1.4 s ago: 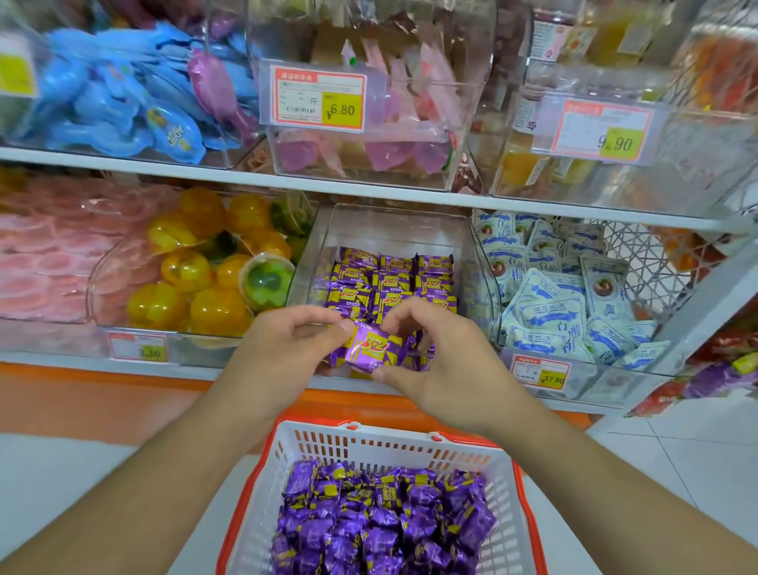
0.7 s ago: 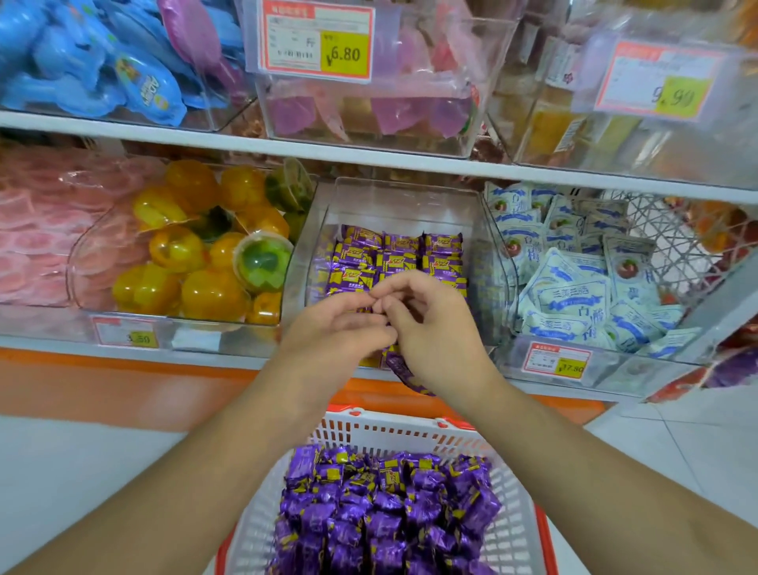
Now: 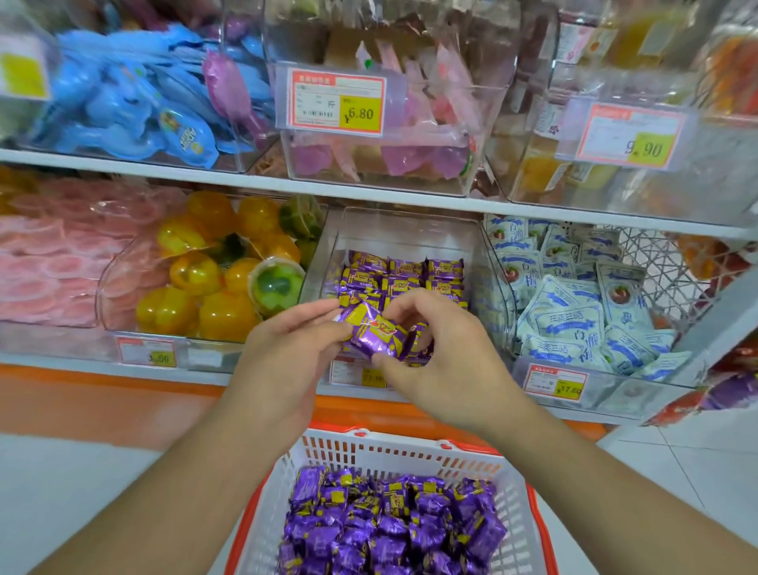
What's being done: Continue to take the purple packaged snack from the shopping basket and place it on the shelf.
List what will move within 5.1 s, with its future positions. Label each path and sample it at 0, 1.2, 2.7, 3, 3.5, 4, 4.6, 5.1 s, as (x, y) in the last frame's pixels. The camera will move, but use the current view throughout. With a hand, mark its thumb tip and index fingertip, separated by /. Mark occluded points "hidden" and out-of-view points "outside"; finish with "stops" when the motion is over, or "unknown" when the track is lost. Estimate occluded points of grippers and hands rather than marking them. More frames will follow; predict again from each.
purple and yellow snack packet: (373, 332) (356, 325) stops
purple and yellow snack packet: hidden hidden hidden (384, 507) (397, 414) (447, 349) (465, 357) (464, 358)
left hand: (349, 324)/(342, 298) (325, 319)/(314, 279) (327, 511)/(290, 475) (319, 479)/(312, 485) (383, 411)/(379, 385) (443, 338)/(434, 334) (464, 358)/(453, 347) (465, 360)/(460, 331)
right hand: (375, 357)/(388, 323) (370, 329)/(374, 310) outside (374, 526)/(365, 535) (439, 420)/(410, 388) (485, 327)/(473, 302) (511, 311)/(501, 288) (511, 319)/(500, 294)

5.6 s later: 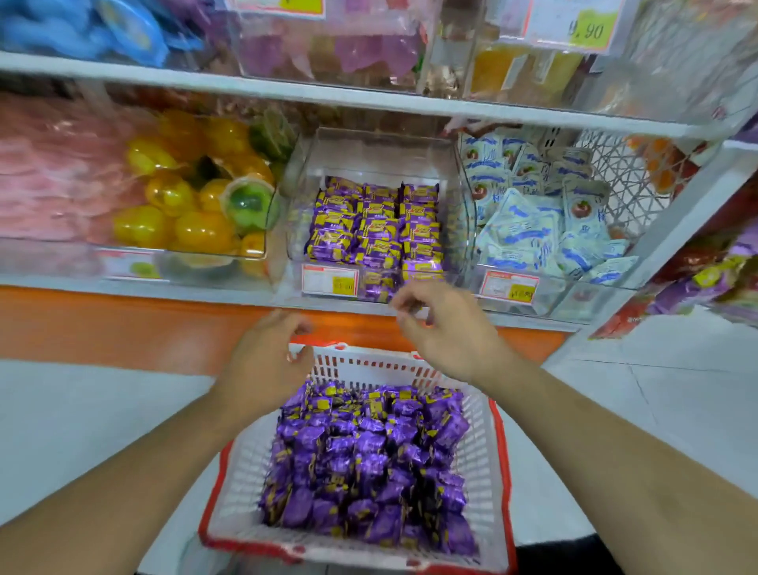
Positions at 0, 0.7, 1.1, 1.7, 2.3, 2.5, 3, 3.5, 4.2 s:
purple and yellow snack packet: hidden (296, 400) (304, 392) (353, 335) (382, 234) (380, 244) (383, 261) (381, 259) (377, 258)
left hand: (309, 347)/(314, 331) (283, 379)/(259, 356) (281, 371)/(259, 353) (344, 336)/(344, 299) (352, 231)/(345, 209) (358, 220)/(374, 205) (367, 254)/(380, 246) (379, 247)/(385, 254) (297, 367)/(291, 350)
right hand: (404, 317)/(396, 312) (285, 414)/(289, 380) (306, 402)/(298, 383) (333, 305)/(355, 321) (392, 230)/(393, 220) (386, 238)/(389, 232) (396, 244)/(374, 243) (385, 241)/(377, 246) (372, 392)/(373, 396)

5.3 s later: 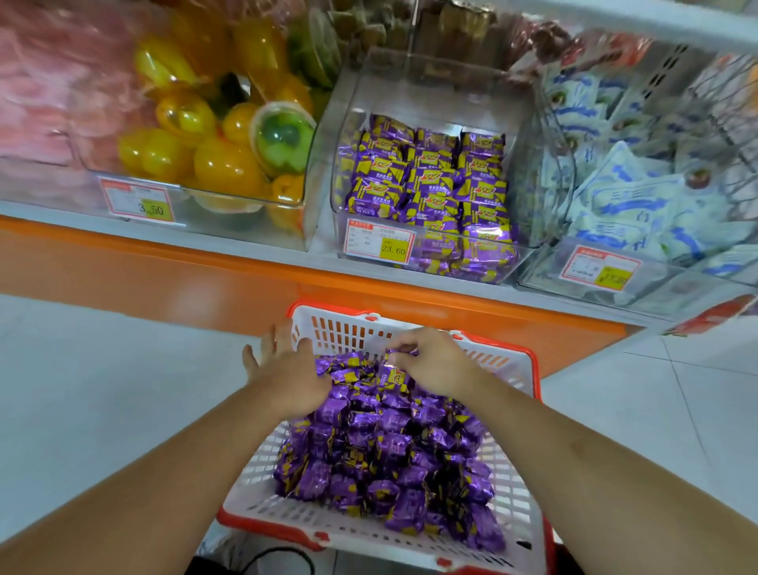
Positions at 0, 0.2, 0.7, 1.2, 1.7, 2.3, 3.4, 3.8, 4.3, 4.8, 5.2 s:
purple and yellow snack packet: (396, 372) (399, 346) (400, 228) (417, 169) (370, 216) (365, 214) (373, 214) stops
purple and yellow snack packet: hidden hidden hidden hidden hidden hidden hidden (366, 418) (398, 337) (431, 249) (431, 179)
left hand: (332, 372)/(307, 337) (389, 312)/(373, 336) (410, 246)/(396, 232) (362, 142)/(360, 131) (345, 152)/(355, 133) (349, 156)/(360, 128) (316, 368)/(281, 336) (322, 368)/(284, 334) (362, 301)/(353, 328) (420, 254)/(420, 234) (393, 163)/(381, 143)
right hand: (394, 354)/(383, 350) (397, 318)/(393, 317) (447, 234)/(448, 213) (426, 175)/(436, 156) (390, 194)/(379, 197) (389, 203)/(379, 219) (360, 422)/(361, 399) (362, 420)/(363, 412) (401, 342)/(393, 322) (473, 287)/(450, 223) (434, 212)/(447, 167)

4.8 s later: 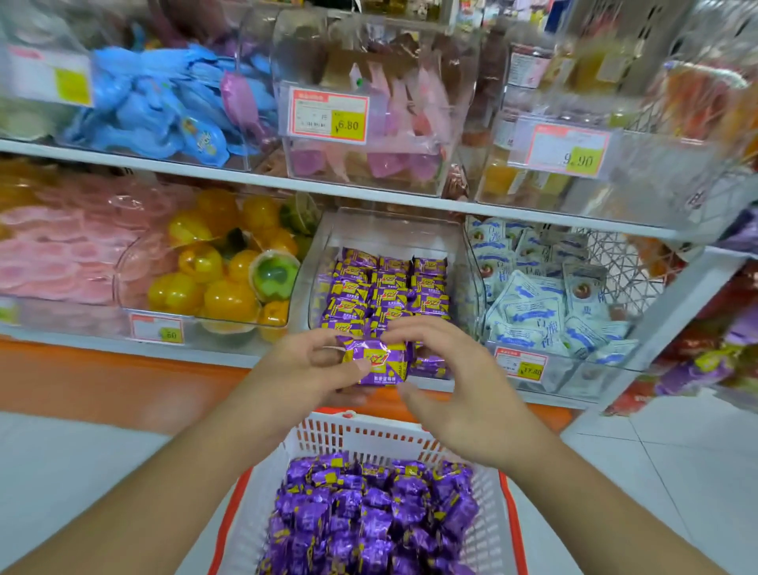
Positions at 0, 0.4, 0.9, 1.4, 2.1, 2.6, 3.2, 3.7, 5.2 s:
purple and yellow snack packet: (375, 362) (378, 307) (358, 253) stops
purple and yellow snack packet: hidden hidden hidden hidden hidden hidden (326, 509) (364, 411) (393, 259)
left hand: (368, 365)/(370, 349) (351, 298)/(343, 283) (339, 275)/(329, 239) (339, 278)/(331, 243) (314, 416)/(315, 392) (290, 470)/(271, 435) (293, 463)/(273, 436) (343, 382)/(348, 406) (333, 285)/(328, 249)
right hand: (406, 389)/(386, 343) (383, 330)/(389, 298) (365, 257)/(362, 246) (366, 254)/(359, 242) (372, 433)/(367, 426) (314, 526)/(308, 494) (315, 520)/(315, 515) (372, 438)/(362, 376) (389, 260)/(388, 251)

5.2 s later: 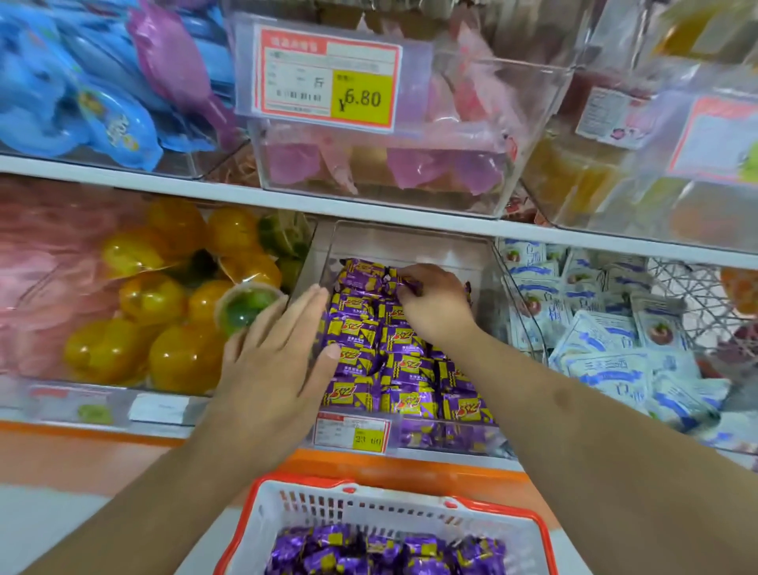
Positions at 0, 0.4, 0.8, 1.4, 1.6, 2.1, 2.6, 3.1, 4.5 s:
purple and yellow snack packet: hidden hidden hidden hidden hidden outside (428, 568) (411, 481) (461, 286)
left hand: (331, 342)/(324, 285) (331, 341)/(319, 281) (329, 405)/(321, 348) outside/(249, 541) outside/(252, 539) outside/(256, 542) outside/(410, 528) (430, 539)/(407, 452) (461, 307)/(462, 275)
right hand: (401, 287)/(398, 275) (397, 292)/(399, 268) (419, 367)/(411, 354) outside outside outside outside/(410, 569) (430, 525)/(422, 437) (493, 353)/(523, 281)

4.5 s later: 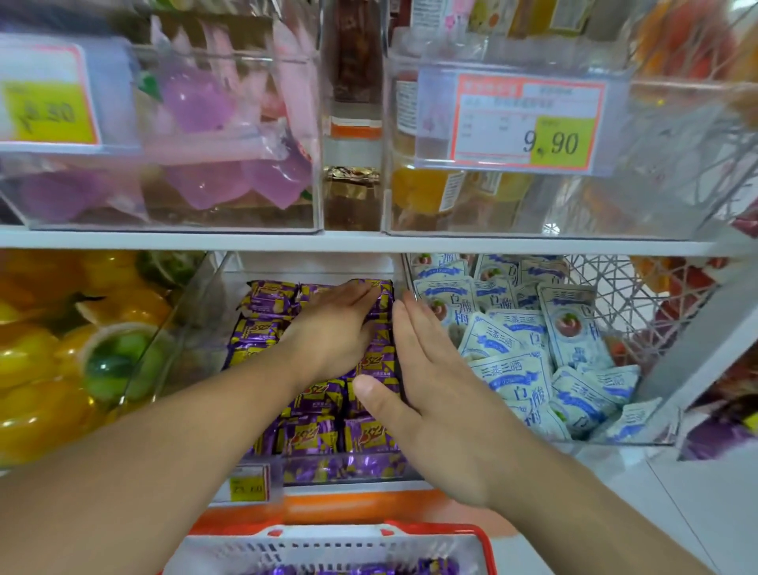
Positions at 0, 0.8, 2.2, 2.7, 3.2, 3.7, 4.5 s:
purple and yellow snack packet: hidden hidden outside (237, 508) (260, 335) (251, 328) (230, 354)
left hand: (374, 319)/(376, 285) outside (163, 553)/outside (203, 529)/(224, 488) (169, 406)/(156, 330) (173, 411)/(141, 331) outside/(181, 565)
right hand: (360, 378)/(401, 290) outside outside outside/(212, 472) (262, 357)/(263, 321) (258, 340)/(253, 317) outside

